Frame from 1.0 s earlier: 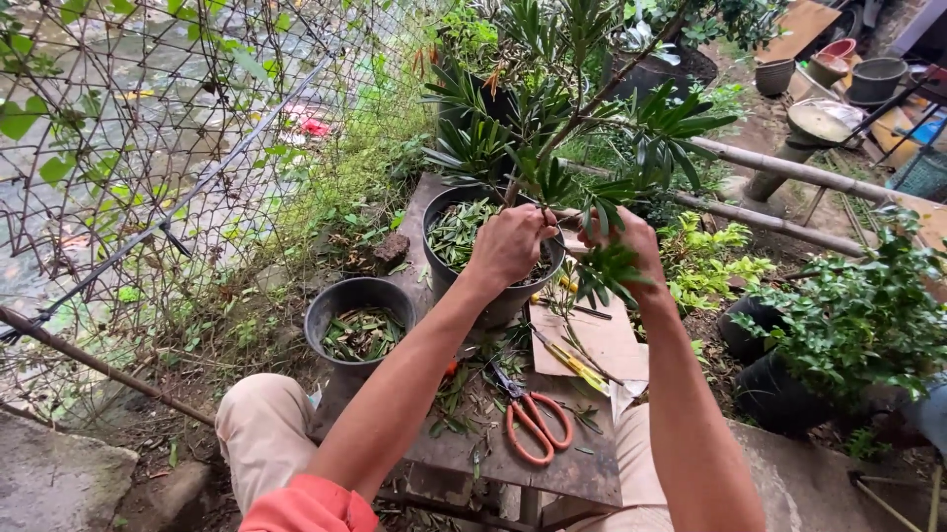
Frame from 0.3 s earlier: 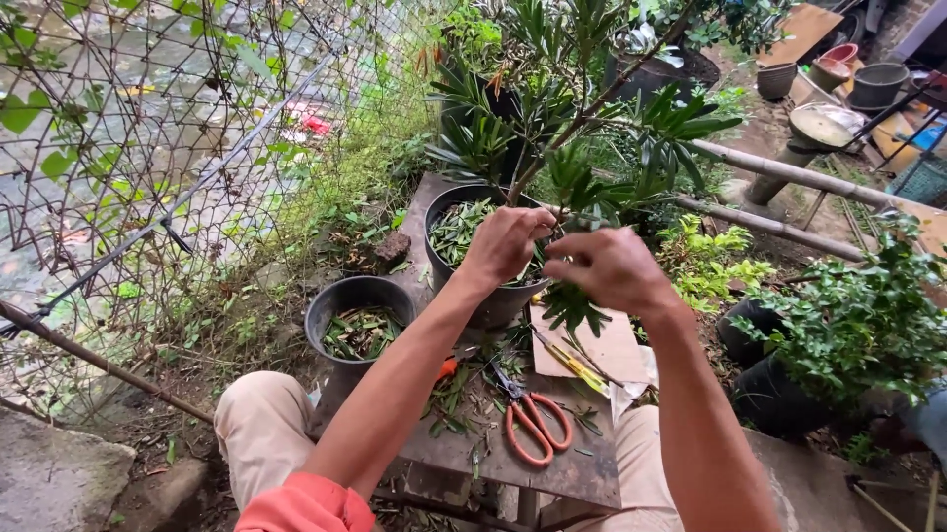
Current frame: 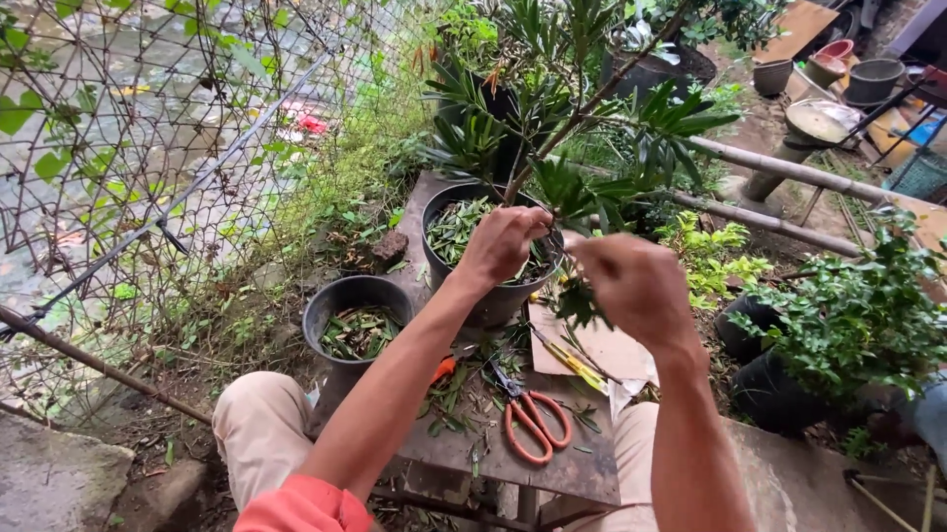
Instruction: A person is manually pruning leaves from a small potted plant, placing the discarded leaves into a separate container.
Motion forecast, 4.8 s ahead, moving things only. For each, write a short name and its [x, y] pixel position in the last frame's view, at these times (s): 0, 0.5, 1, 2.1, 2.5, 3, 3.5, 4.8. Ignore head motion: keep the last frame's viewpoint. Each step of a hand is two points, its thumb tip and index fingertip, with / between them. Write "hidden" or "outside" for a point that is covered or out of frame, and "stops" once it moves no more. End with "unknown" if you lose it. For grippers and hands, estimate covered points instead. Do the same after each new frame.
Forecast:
thin dark bonsai wire: [562, 244] [544, 265] [521, 273] [569, 251] [570, 236] [566, 241] [563, 237] [559, 228]
left hand: [545, 228]/[551, 228] [547, 233]/[551, 229] [542, 225]/[546, 226] [530, 232]/[538, 229] [520, 241]/[528, 241] [536, 227]/[545, 226] [534, 234]/[538, 236] [529, 227]/[543, 230]
right hand: [568, 256]/[569, 254] [551, 291]/[539, 274] [527, 271]/[520, 274] [593, 231]/[591, 233] [594, 212]/[595, 225] [592, 235]/[593, 229] [561, 232]/[566, 227] [590, 233]/[590, 229]

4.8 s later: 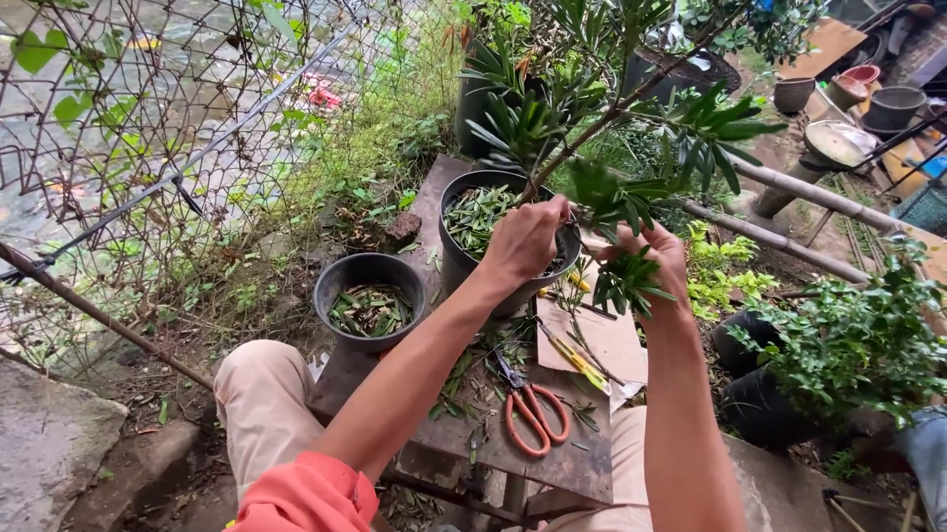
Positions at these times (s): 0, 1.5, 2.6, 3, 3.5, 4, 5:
thin dark bonsai wire: [583, 223] [585, 227] [594, 224] [584, 237] [582, 243] [565, 251] [576, 237]
right hand: [615, 231]/[615, 227] [588, 240]/[588, 236] [598, 238]/[601, 234] [608, 254]/[603, 238] [590, 251]/[589, 243] [580, 269]/[567, 252] [582, 249]/[575, 245]

